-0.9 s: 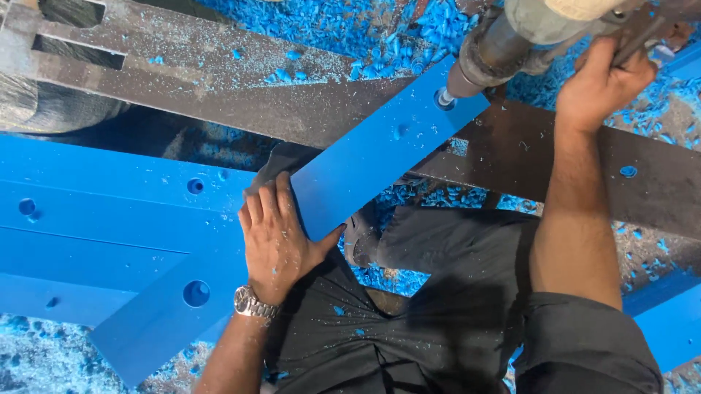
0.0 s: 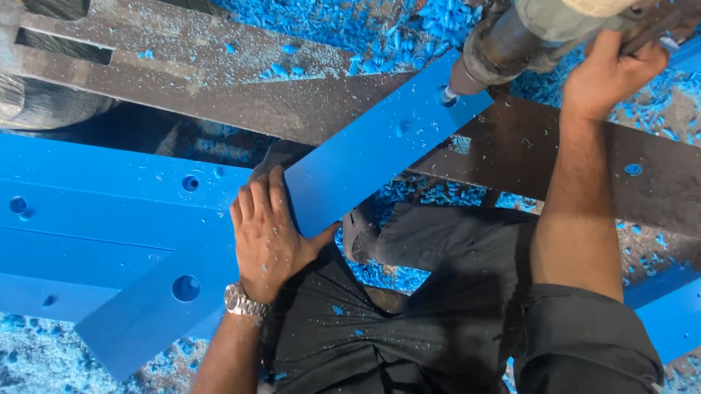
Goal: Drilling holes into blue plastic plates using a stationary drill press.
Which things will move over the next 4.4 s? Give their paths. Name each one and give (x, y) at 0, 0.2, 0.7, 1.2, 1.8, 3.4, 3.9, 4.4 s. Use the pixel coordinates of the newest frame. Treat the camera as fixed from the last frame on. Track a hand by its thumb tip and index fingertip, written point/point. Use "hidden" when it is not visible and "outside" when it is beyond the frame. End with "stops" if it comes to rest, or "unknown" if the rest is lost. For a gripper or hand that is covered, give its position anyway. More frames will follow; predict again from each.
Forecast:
long blue plastic plate: (287, 213) (291, 211) (289, 209) (288, 204) (292, 211) (295, 208) (300, 208) (293, 231)
drill press feed handle: (642, 38) (648, 31) (640, 31) (632, 35) (641, 32) (695, 32) hidden hidden
left hand: (336, 225)/(277, 165) (342, 223)/(278, 168) (340, 221)/(277, 165) (334, 217)/(275, 160) (343, 223)/(276, 167) (341, 222)/(286, 163) (343, 230)/(291, 168) (335, 244)/(284, 183)
right hand: (620, 20)/(602, 37) (619, 8)/(604, 21) (619, 3)/(609, 12) (611, 13)/(610, 6) (643, 15)/outside (686, 111)/(693, 86) unknown

